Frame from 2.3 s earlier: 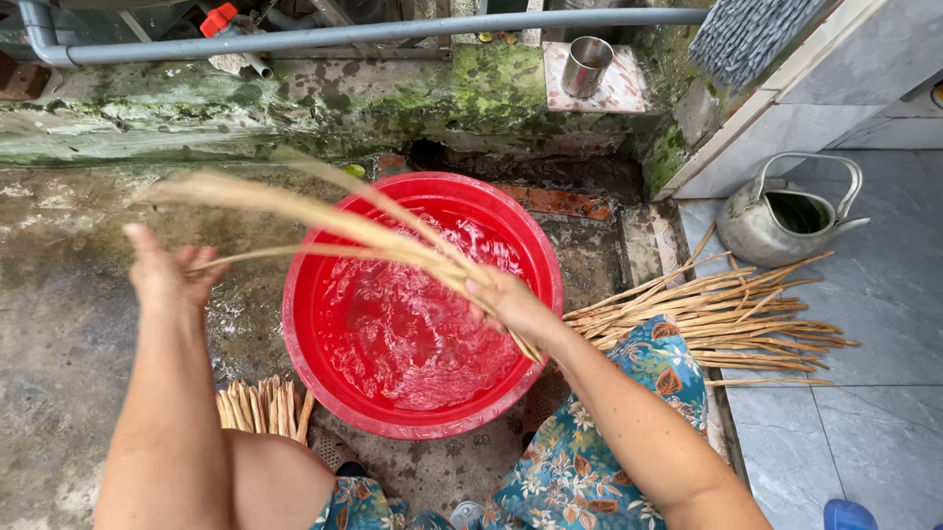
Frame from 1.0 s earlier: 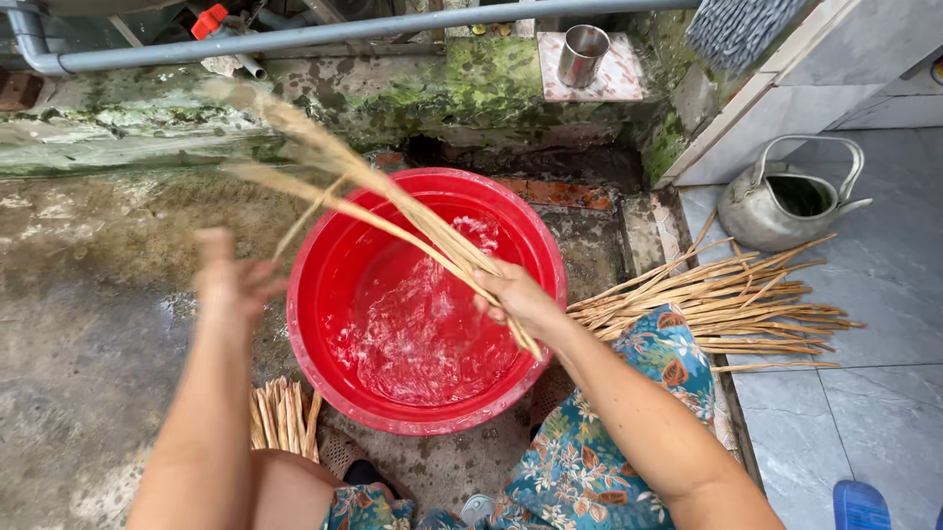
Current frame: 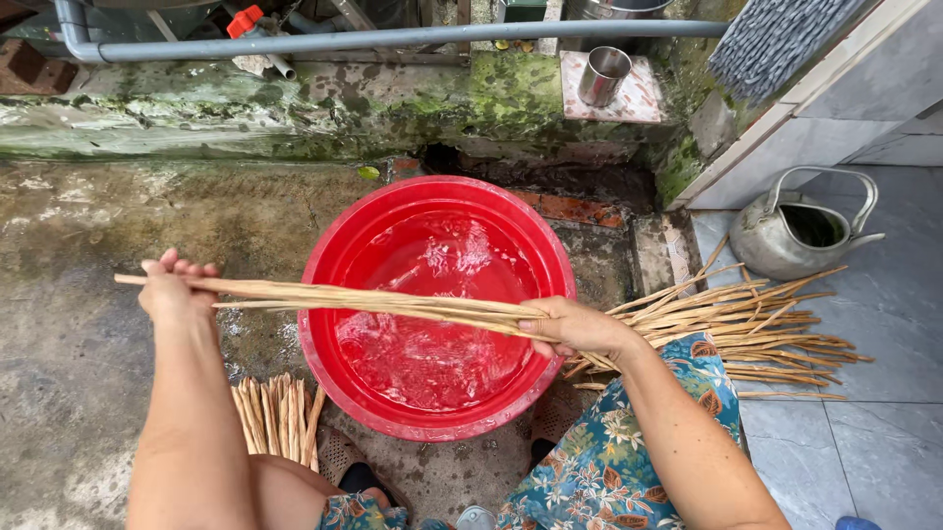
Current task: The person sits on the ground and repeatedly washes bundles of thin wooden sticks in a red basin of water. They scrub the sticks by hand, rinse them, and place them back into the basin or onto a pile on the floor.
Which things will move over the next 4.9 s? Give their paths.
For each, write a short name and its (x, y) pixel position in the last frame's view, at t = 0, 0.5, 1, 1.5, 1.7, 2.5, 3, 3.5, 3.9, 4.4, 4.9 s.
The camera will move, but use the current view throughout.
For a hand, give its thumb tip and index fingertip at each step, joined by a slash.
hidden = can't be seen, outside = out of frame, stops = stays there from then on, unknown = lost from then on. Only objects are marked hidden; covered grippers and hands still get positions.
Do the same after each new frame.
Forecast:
bundle of thin wooden sticks: (361, 300) (410, 278) (357, 307) (435, 267) (413, 282) (375, 228) (348, 232) (379, 230) (338, 234) (448, 265) (469, 276)
left hand: (142, 259)/(172, 258) (428, 260)/(443, 269) (209, 240)/(226, 239) (442, 263)/(459, 279) (388, 246)/(406, 252) (420, 264)/(435, 269) (388, 247)/(410, 248) (425, 271)/(452, 279) (396, 263)/(420, 274) (444, 298)/(451, 311) (454, 325)/(462, 335)
right hand: (517, 319)/(508, 328) (427, 312)/(421, 331) (464, 345)/(456, 359) (443, 306)/(440, 323) (432, 325)/(431, 342) (430, 291)/(432, 318) (428, 297)/(421, 307) (436, 296)/(434, 322) (454, 282)/(448, 286) (446, 273)/(445, 273) (537, 215)/(527, 216)

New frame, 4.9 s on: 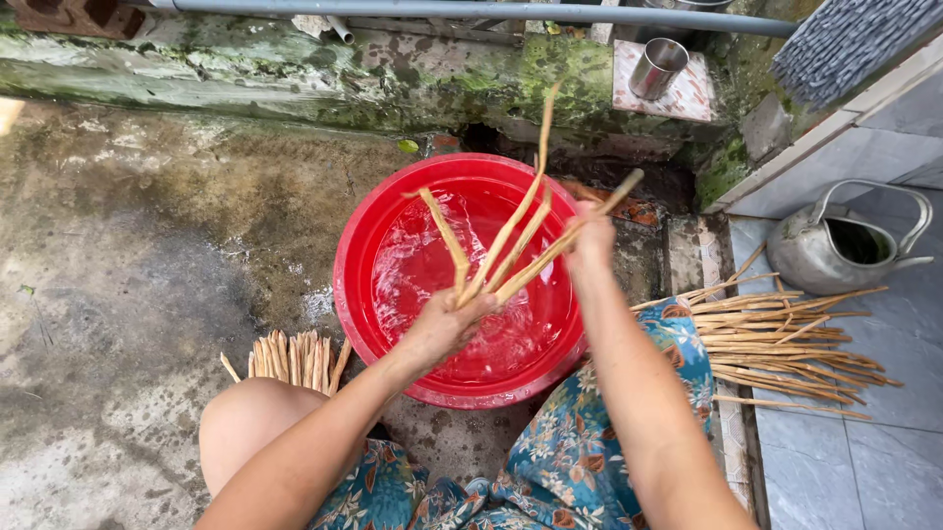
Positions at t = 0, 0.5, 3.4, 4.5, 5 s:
bundle of thin wooden sticks: (504, 253) (473, 242) (442, 241) (509, 321) (442, 280)
left hand: (487, 297)/(493, 308) (475, 290)/(479, 304) (442, 275)/(440, 272) (470, 357)/(459, 347) (448, 323)/(428, 335)
right hand: (577, 200)/(566, 201) (490, 243)/(484, 256) unknown

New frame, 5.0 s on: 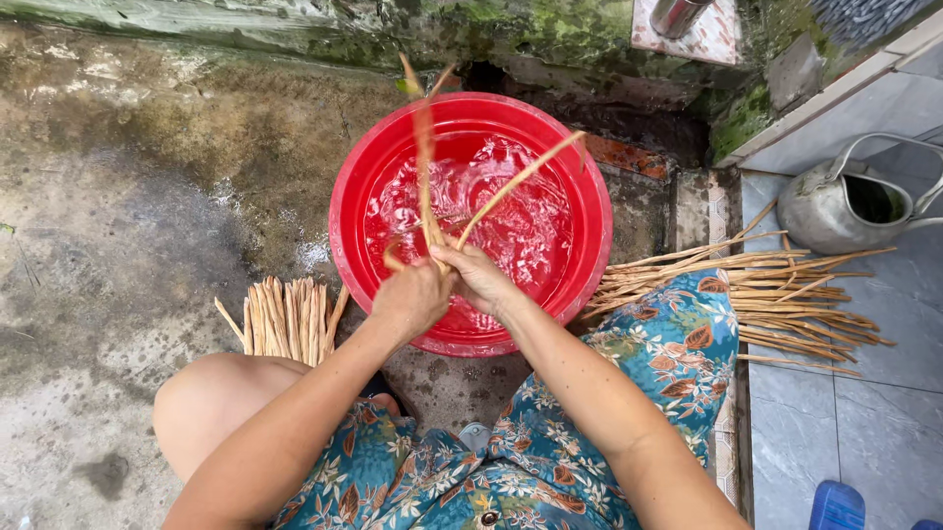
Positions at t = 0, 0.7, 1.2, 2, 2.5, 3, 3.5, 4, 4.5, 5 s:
bundle of thin wooden sticks: (439, 228) (410, 180) (502, 263) (479, 245) (457, 235) (493, 281) (450, 235) (461, 257) (456, 209) (461, 211)
left hand: (445, 273)/(424, 286) (377, 221)/(373, 228) (463, 296)/(460, 305) (468, 317)/(468, 334) (420, 267)/(428, 268) (454, 320)/(453, 328) (433, 294)/(434, 300) (400, 281)/(399, 284) (421, 282)/(411, 277) (424, 288)/(412, 292)
right hand: (438, 243)/(429, 246) (513, 215)/(503, 227) (516, 229)/(510, 226) (473, 243)/(465, 242) (511, 227)/(478, 238) (526, 233)/(514, 234) (434, 247)/(421, 253) (555, 235)/(549, 238) (464, 283)/(474, 277) (517, 265)/(539, 277)

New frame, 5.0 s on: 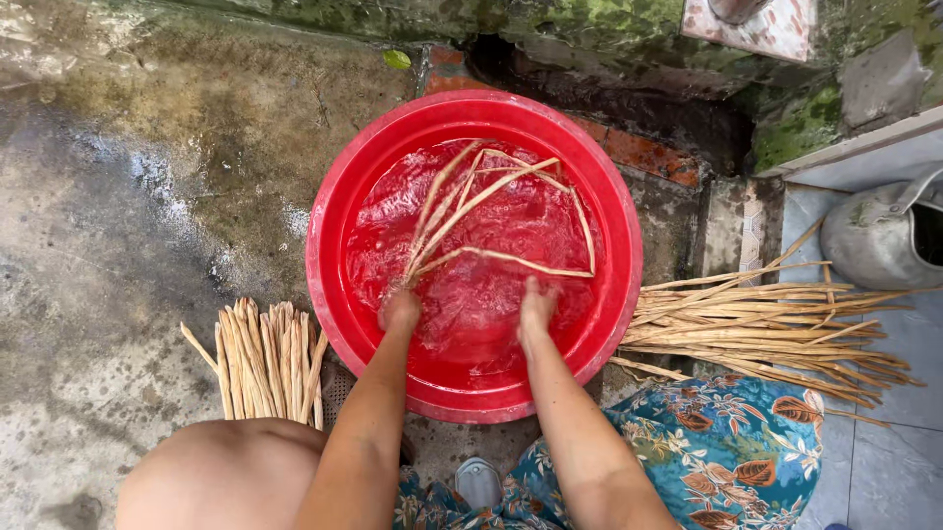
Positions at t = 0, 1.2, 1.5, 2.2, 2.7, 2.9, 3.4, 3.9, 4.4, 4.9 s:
bundle of thin wooden sticks: (460, 206) (444, 206) (485, 255) (449, 209) (488, 267) (476, 260) (412, 186) (500, 289) (427, 224) (469, 222)
left hand: (418, 294)/(405, 296) (371, 267)/(381, 256) (466, 319)/(447, 336) (426, 286)/(424, 310) (392, 327)/(398, 319) (358, 302)/(365, 293) (332, 259)/(348, 268) (453, 363)/(451, 356) (351, 280)/(348, 276) (431, 315)/(424, 309)
right hand: (521, 274)/(545, 283) (540, 201)/(507, 216) (484, 221)/(476, 218) (449, 240)/(427, 226) (579, 202)/(573, 204) (613, 213)/(603, 214) (533, 213)/(511, 212) (513, 236)/(506, 233) (547, 255)/(564, 247) (440, 300)/(462, 277)

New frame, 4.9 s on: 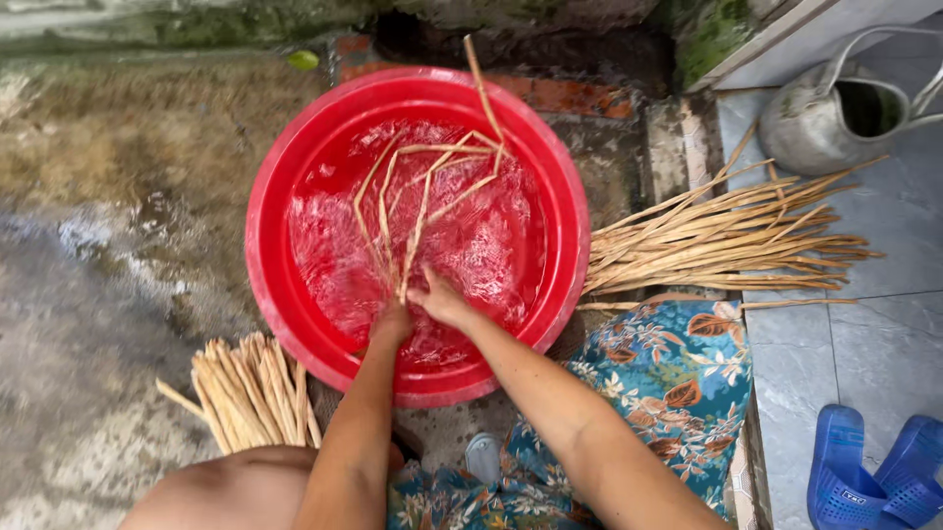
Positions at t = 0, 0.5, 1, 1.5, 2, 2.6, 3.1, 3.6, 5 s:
bundle of thin wooden sticks: (420, 206) (417, 213) (380, 214) (454, 171) (880, 236) (720, 243) hidden hidden hidden
left hand: (405, 307)/(398, 303) (458, 315)/(452, 316) (284, 306)/(306, 315) (397, 291)/(391, 260) (325, 277)/(325, 254) (317, 264)/(316, 239) unknown
right hand: (405, 290)/(424, 262) (416, 277)/(414, 276) (474, 162)/(453, 171) (458, 132)/(444, 145) outside (632, 241)/(630, 242) (674, 143)/(670, 141) (601, 84)/(592, 76) (391, 305)/(361, 214)

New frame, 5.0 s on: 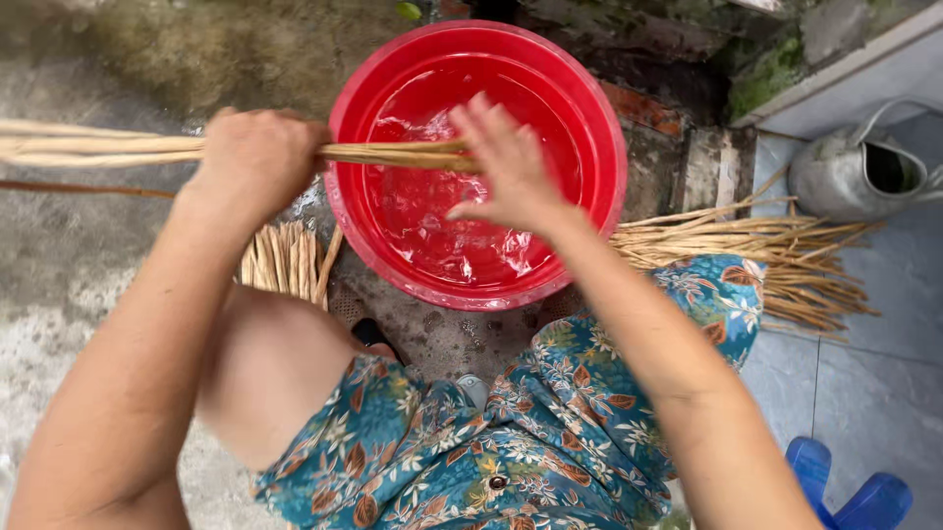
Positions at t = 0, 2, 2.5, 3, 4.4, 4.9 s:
bundle of thin wooden sticks: (206, 149) (429, 188) (459, 169) (533, 99) (438, 56) (389, 47)
single thin wooden stick: (85, 188) hidden hidden hidden (258, 84) (258, 84)
right hand: (457, 215)/(464, 119) (429, 202)/(427, 197) (454, 176)/(459, 200) (523, 159)/(519, 147) (490, 148)/(476, 178) (502, 131)/(497, 122)

